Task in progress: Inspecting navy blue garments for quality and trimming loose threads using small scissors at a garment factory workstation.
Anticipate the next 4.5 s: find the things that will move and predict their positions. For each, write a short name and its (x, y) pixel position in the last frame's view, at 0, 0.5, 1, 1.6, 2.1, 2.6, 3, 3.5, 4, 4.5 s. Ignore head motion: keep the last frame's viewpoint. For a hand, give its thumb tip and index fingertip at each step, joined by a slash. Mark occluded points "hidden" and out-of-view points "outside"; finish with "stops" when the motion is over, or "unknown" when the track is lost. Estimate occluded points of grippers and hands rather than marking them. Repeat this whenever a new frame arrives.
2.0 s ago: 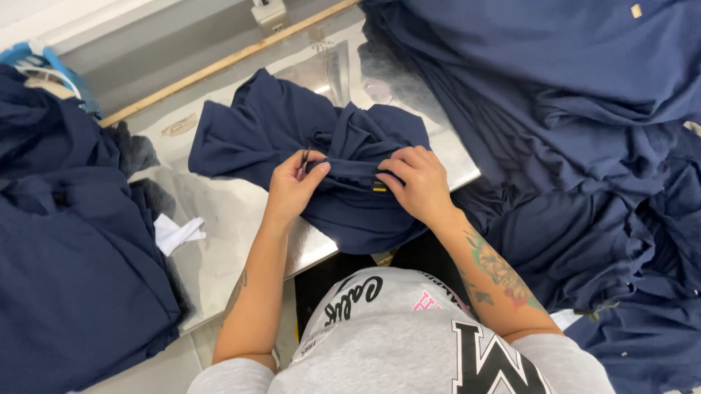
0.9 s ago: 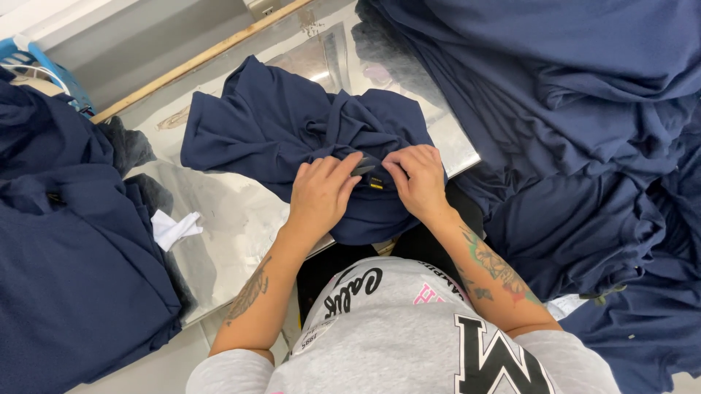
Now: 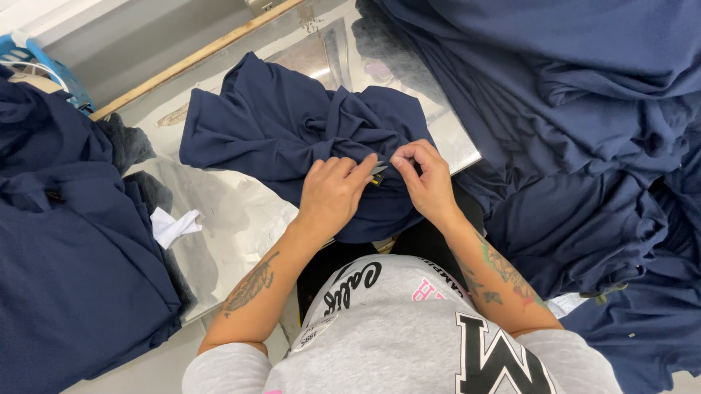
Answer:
small black thread snips: (372, 170) (355, 157) (304, 161) (299, 146) (300, 151) (330, 160) (341, 161) (332, 170) (296, 155) (301, 159)
left hand: (369, 175)/(375, 161) (356, 167)/(353, 147) (313, 159)/(317, 147) (321, 149)/(315, 165) (321, 153)/(318, 165) (332, 166)/(327, 141) (335, 167)/(339, 151) (343, 173)/(335, 147) (321, 158)/(321, 150) (329, 167)/(328, 156)
right hand: (394, 157)/(393, 159) (412, 145)/(408, 147) (369, 157)/(370, 156) (354, 156)/(353, 143) (356, 153)/(355, 154) (359, 144)/(359, 149) (356, 148)/(357, 153) (376, 130)/(366, 144) (355, 152)/(345, 146) (350, 164)/(348, 158)

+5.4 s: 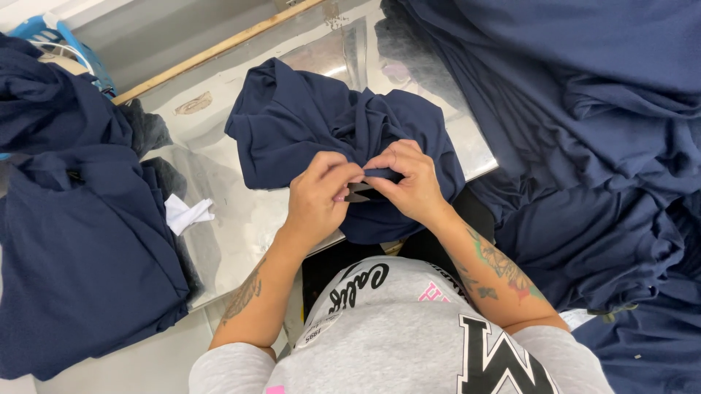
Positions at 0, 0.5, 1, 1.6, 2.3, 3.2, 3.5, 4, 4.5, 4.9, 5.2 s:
small black thread snips: (355, 193) (336, 184) (314, 161) (329, 172) (335, 181) (340, 184) (339, 184) (342, 188) (354, 191) (335, 180) (337, 181)
left hand: (351, 175)/(361, 175) (363, 185)/(343, 164) (341, 165)/(341, 153) (359, 183)/(350, 161) (360, 176)/(350, 159) (349, 172)/(355, 166) (350, 173)/(353, 166) (352, 170)/(355, 168) (355, 173)/(357, 170) (354, 169)/(356, 164) (354, 175)/(352, 166)
right hand: (364, 173)/(365, 169) (371, 165)/(370, 159) (376, 162)/(371, 148) (363, 165)/(362, 158) (363, 168)/(363, 164) (360, 170)/(360, 162) (359, 173)/(360, 164) (363, 168)/(360, 161) stops

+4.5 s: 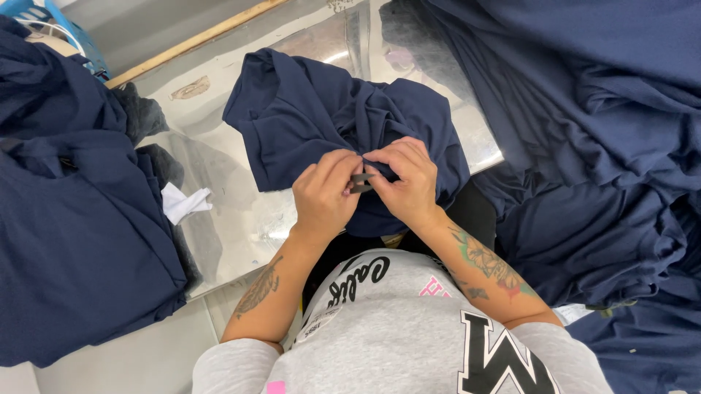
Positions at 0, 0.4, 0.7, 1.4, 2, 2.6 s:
small black thread snips: (357, 184) (338, 171) (340, 173) (331, 162) (327, 157) (325, 163)
left hand: (358, 164)/(361, 161) (357, 161)/(360, 156) (358, 167)/(356, 157) (361, 173)/(358, 158) (353, 180)/(346, 179) (354, 175)/(342, 173)
right hand: (370, 159)/(367, 156) (367, 163)/(368, 156) (368, 160)/(369, 155) (381, 152)/(379, 151) (368, 149)/(357, 131) (364, 159)/(355, 143)

